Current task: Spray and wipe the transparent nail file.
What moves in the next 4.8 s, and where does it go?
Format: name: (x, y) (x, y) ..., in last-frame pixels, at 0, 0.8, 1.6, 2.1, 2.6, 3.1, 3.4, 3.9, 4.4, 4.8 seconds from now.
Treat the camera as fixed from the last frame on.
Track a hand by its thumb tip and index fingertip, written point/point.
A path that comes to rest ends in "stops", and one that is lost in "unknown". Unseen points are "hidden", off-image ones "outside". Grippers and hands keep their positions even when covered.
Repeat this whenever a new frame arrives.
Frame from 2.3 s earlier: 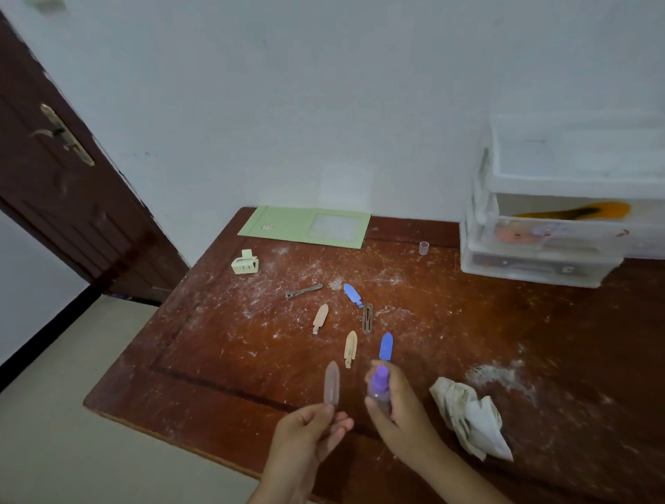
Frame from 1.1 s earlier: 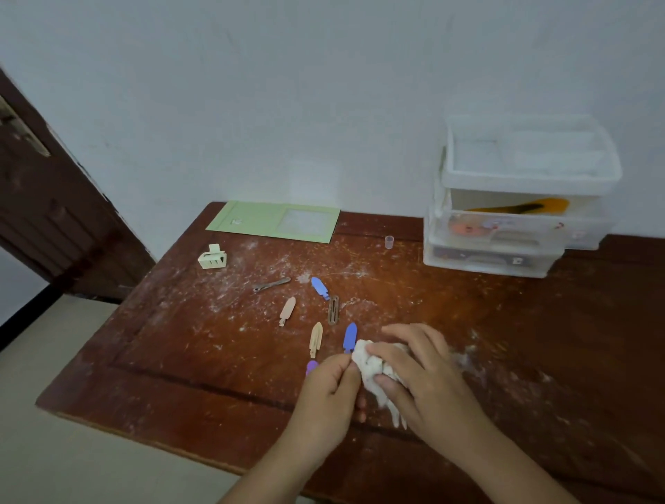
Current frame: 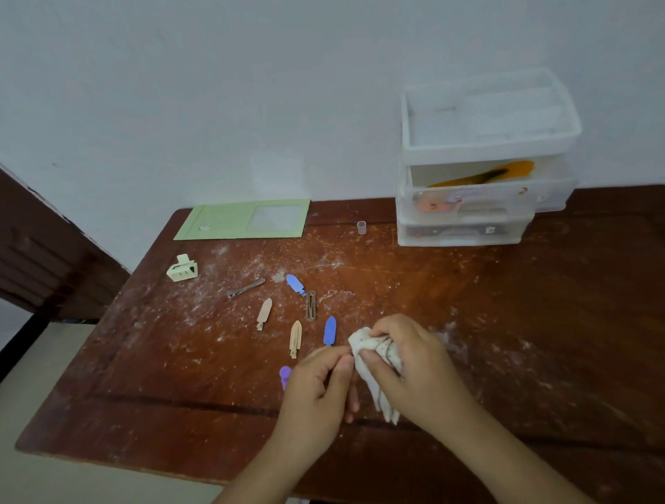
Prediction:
transparent nail file: hidden hidden (357, 367) (348, 371) (341, 375) (333, 362) (341, 377) (375, 415) (381, 411) (357, 431)
white cloth: (377, 368) (381, 385) (399, 404) (372, 397) (430, 388) (379, 414) (395, 373) (408, 429) (406, 427) (401, 462)
left hand: (351, 350)/(367, 369) (348, 362)/(372, 374) (343, 380)/(358, 360) (350, 389)/(358, 399) (315, 381)/(321, 388) (350, 364)/(358, 384) (342, 376)/(350, 399) (380, 423)/(376, 462) (377, 417)/(374, 460) (355, 427)/(345, 474)
right hand: (363, 349)/(363, 335) (358, 364)/(346, 348) (385, 366)/(374, 348) (344, 384)/(340, 373) (401, 352)/(401, 347) (348, 379)/(355, 390) (383, 353)/(360, 328) (381, 392)/(374, 396) (397, 363)/(388, 382) (362, 394)/(361, 428)

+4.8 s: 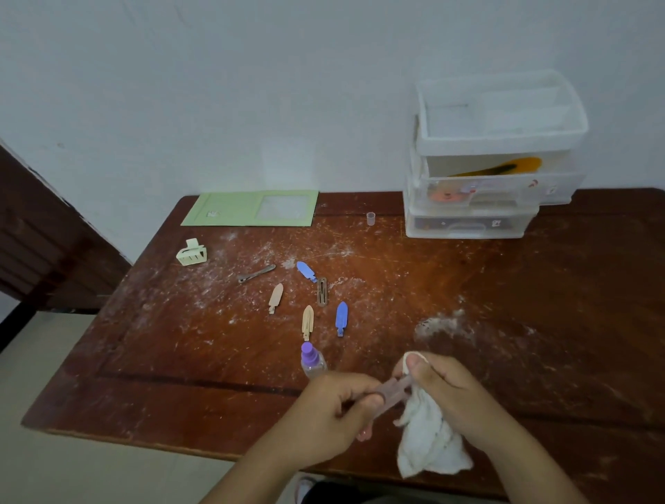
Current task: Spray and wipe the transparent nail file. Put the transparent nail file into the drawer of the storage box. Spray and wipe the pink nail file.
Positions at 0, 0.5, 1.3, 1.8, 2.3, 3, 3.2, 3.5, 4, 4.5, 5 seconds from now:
transparent nail file: (389, 395) (380, 352) hidden hidden hidden hidden hidden hidden hidden hidden hidden
pink nail file: (275, 297) (275, 297) (275, 297) (275, 297) (275, 297) (272, 297) (264, 308) (252, 325) (242, 319) (250, 313) (281, 338)
small spray bottle with purple top: (313, 362) (313, 362) (313, 362) (313, 362) (299, 353) (305, 330) (284, 323) (252, 329) (255, 315) (258, 327) (290, 331)
white cloth: (427, 426) (410, 358) (427, 363) (438, 366) stops
left hand: (384, 393)/(380, 431) (372, 354)/(387, 378) (484, 164)/(471, 173) (347, 218)/(342, 216) (255, 341)/(258, 360) (256, 295)/(259, 296) (252, 309)/(248, 311) (245, 337)/(243, 339) (238, 328)/(237, 333) (246, 325)/(251, 324) (263, 350)/(270, 335)
right hand: (397, 358)/(390, 394) (388, 351)/(410, 315) (517, 163)/(514, 182) (449, 214)/(457, 205) (285, 360)/(298, 334) (294, 334)/(316, 298) (283, 329)/(289, 287) (260, 335)/(249, 300) (265, 320)/(253, 288) (267, 332)/(252, 300) (289, 342)/(270, 305)

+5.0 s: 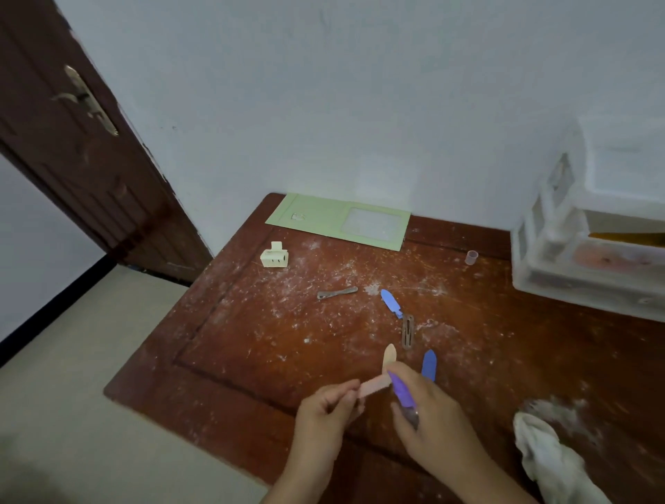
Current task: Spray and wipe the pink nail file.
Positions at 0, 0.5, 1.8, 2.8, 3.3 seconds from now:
pink nail file: (372, 387) (393, 395) (377, 369) (456, 377) (505, 383)
small spray bottle with purple top: (405, 400) (435, 414) (442, 428) stops
white cloth: (554, 463) (554, 463) (554, 463) outside (593, 462)
left hand: (351, 395)/(364, 383) (378, 403)/(381, 395) (361, 384)/(356, 387) (514, 485)/outside (477, 406)/(492, 417)
right hand: (384, 398)/(372, 352) (410, 409)/(390, 371) (422, 430)/(435, 379) (501, 475)/(561, 499) (567, 422)/(536, 388)

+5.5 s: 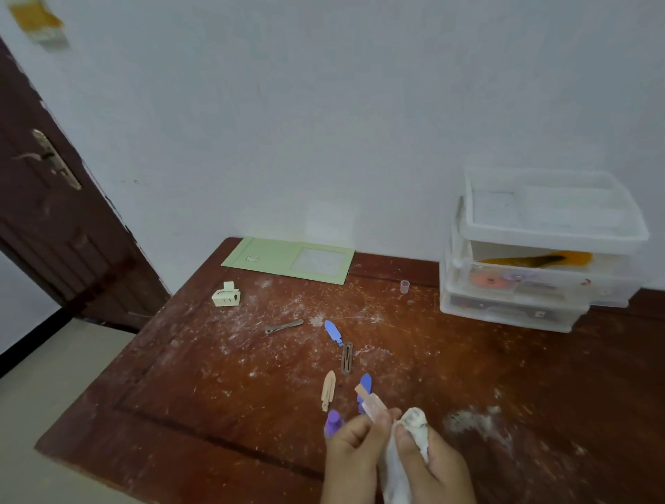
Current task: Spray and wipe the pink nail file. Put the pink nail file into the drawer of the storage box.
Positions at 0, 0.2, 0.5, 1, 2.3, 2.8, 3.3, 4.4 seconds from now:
pink nail file: hidden (358, 395) (390, 430) hidden (396, 446) (376, 438) (366, 429) (477, 281)
white cloth: hidden (432, 456) (437, 428) (407, 460) (455, 483) (433, 485) (385, 462) (455, 467)

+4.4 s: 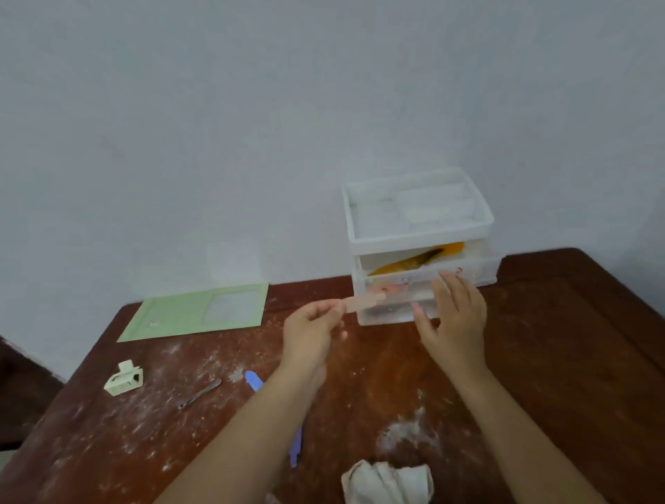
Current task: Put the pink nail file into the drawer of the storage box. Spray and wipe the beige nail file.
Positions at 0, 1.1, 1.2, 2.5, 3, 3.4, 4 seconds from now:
beige nail file: (253, 455) (253, 455) (253, 455) (234, 463) (223, 473) stops
small spray bottle with purple top: outside outside outside (249, 487) (247, 469) (250, 483) (261, 463)
left hand: (342, 308)/(347, 306) (207, 438)/(205, 441) (206, 475)/(207, 491) (222, 490)/(226, 484) (211, 499)/(212, 497) (211, 501)/(212, 502) outside/(209, 499)
right hand: (418, 302)/(432, 279) outside/(256, 446) outside/(242, 471) outside/(221, 452) (237, 476)/(227, 416) (244, 492)/(217, 443) (254, 464)/(245, 410)

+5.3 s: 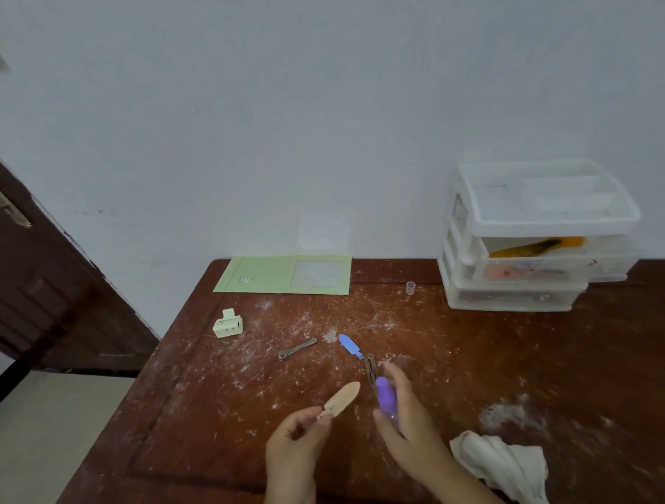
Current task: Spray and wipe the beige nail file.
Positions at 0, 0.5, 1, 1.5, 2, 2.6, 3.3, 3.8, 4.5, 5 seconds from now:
beige nail file: (341, 399) (339, 367) (413, 378) (397, 387) (379, 396) (387, 383) (394, 391) (390, 403) (380, 388) (346, 383)
small spray bottle with purple top: (388, 403) (362, 420) (362, 420) (362, 420) (362, 420) (362, 420) hidden hidden hidden hidden
white cloth: (505, 466) (505, 466) (471, 404) (419, 412) (419, 426) (484, 403) (431, 417) (419, 422) (409, 404) (440, 422)
left hand: (329, 423)/(328, 412) (329, 389)/(333, 382) (395, 384)/(404, 380) (397, 396)/(419, 406) (362, 400)/(370, 400) (363, 398)/(375, 396) (376, 404)/(387, 410) (383, 411)/(383, 420) (376, 378)/(397, 400) (352, 385)/(358, 386)
right hand: (364, 401)/(375, 357) (380, 421)/(394, 384) (461, 393)/(458, 369) (415, 400)/(415, 401) (398, 395)/(393, 359) (461, 361)/(459, 378) (400, 381)/(397, 377) (396, 388)/(395, 382) (394, 404)/(373, 378) (424, 405)/(421, 377)

